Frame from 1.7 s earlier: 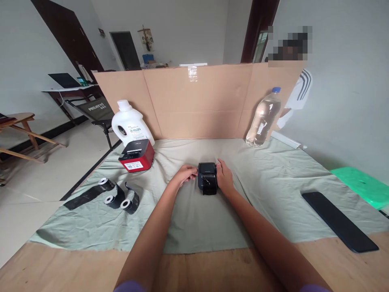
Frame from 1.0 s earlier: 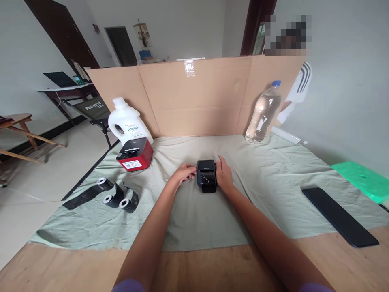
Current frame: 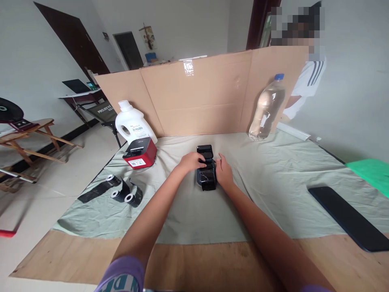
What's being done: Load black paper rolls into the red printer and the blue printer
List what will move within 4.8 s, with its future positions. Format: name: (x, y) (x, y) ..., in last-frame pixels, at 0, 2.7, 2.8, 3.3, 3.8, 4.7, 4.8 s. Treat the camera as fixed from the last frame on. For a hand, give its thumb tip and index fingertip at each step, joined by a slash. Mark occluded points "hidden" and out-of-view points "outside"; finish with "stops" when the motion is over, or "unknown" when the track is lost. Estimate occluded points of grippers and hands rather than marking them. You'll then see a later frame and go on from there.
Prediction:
thick black paper roll: (207, 165) (155, 193) stops
black paper roll: (119, 195) (119, 195) (119, 195) (116, 195) (169, 163) (203, 161) (204, 161)
left hand: (204, 164)/(204, 161) (140, 199)/(131, 195) (121, 204)/(111, 201) (121, 198)/(118, 196) (171, 170)/(166, 162) (209, 187)/(197, 171) (211, 187)/(201, 171)

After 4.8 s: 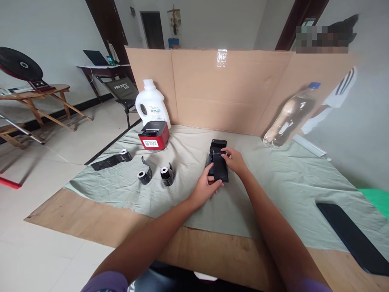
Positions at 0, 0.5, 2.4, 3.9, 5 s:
small blue printer: (217, 161) (217, 161) (282, 159) stops
red printer with black lid: (154, 135) (154, 135) (154, 135) (159, 133) (220, 158)
left hand: (224, 180)/(213, 164) (222, 177)/(214, 163) (281, 152)/(278, 157) (149, 131)/(152, 131) (209, 161)/(207, 150)
right hand: (223, 155)/(220, 152) (222, 155)/(222, 150) (305, 149)/(287, 151) unknown

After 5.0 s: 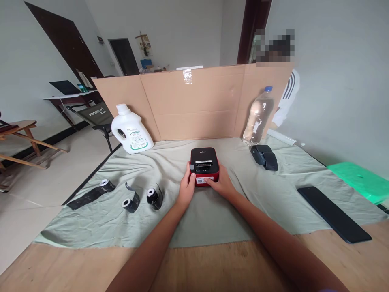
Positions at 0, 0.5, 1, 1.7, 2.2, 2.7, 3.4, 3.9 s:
red printer with black lid: (204, 166) (204, 165) (204, 167) (202, 167) (200, 166) (199, 163) (195, 166) (199, 161)
black paper roll with long tail: (107, 186) (107, 186) (107, 186) (107, 186) (107, 186) (107, 186) (107, 183) (152, 169)
thin black paper roll: hidden hidden hidden hidden (203, 157) (140, 163) (143, 165) (143, 165)
left hand: (194, 172)/(191, 162) (191, 171)/(193, 167) (193, 172)/(194, 165) (206, 182)/(210, 170) (202, 181)/(201, 171) (202, 177)/(199, 168) (199, 177)/(195, 168) (200, 175)/(198, 166)
right hand: (205, 178)/(214, 158) (207, 176)/(215, 157) (207, 176)/(216, 156) (207, 155)/(204, 157) (201, 158)/(201, 158) (141, 162)/(142, 159) (104, 187)/(110, 181) (152, 166)/(150, 167)

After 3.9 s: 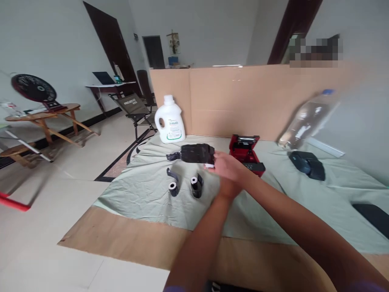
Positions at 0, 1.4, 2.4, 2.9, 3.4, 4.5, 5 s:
red printer with black lid: (247, 158) (255, 156) (254, 160) (250, 163) stops
black paper roll with long tail: (208, 158) (250, 178) (251, 170) (244, 158) (247, 159) hidden hidden
left hand: (244, 173)/(242, 163) (248, 182)/(246, 169) (253, 180)/(246, 161) (251, 177)/(256, 172) (248, 173)/(251, 166) (243, 169)/(237, 156) (239, 168)/(235, 157)
right hand: (211, 155)/(205, 156) (259, 181)/(256, 179) (258, 170)/(257, 171) (247, 156)/(242, 155) (246, 154)/(249, 160) (258, 159)/(254, 151) (259, 161)/(255, 151)

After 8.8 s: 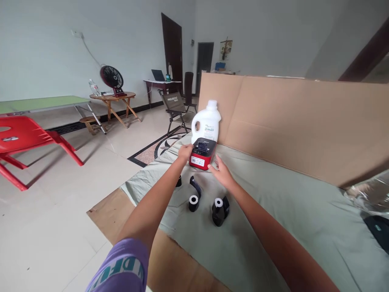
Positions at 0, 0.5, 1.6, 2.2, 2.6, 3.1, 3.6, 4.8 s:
small blue printer: (378, 233) (387, 241) (267, 210) (264, 210) (261, 207) (260, 205) (259, 204) (257, 200)
left hand: (192, 144)/(193, 144) outside/(315, 281) outside (270, 204)/(266, 199) (271, 203)/(267, 198) (271, 203)/(266, 197) (271, 206)/(270, 203) (283, 204)/(290, 204)
right hand: (210, 167)/(215, 155) outside (268, 209)/(293, 197) (308, 211)/(299, 201) (306, 211)/(298, 200) (306, 212)/(299, 200) (305, 212)/(298, 201) (304, 211)/(296, 201)

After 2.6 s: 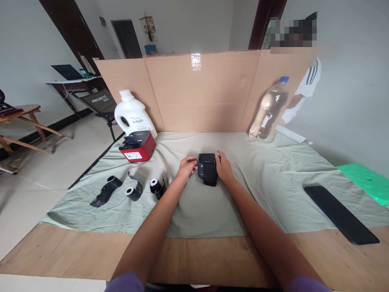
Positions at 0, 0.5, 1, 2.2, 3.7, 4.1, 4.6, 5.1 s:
black paper roll: hidden hidden hidden (208, 160) (113, 172) (113, 187) (113, 197) (114, 196)
left hand: (199, 162)/(196, 160) (199, 161)/(197, 159) (198, 163)/(198, 162) (204, 158)/(208, 156) (124, 168)/(117, 171) (118, 188)/(111, 179) (120, 195)/(106, 185) (148, 195)/(145, 185)

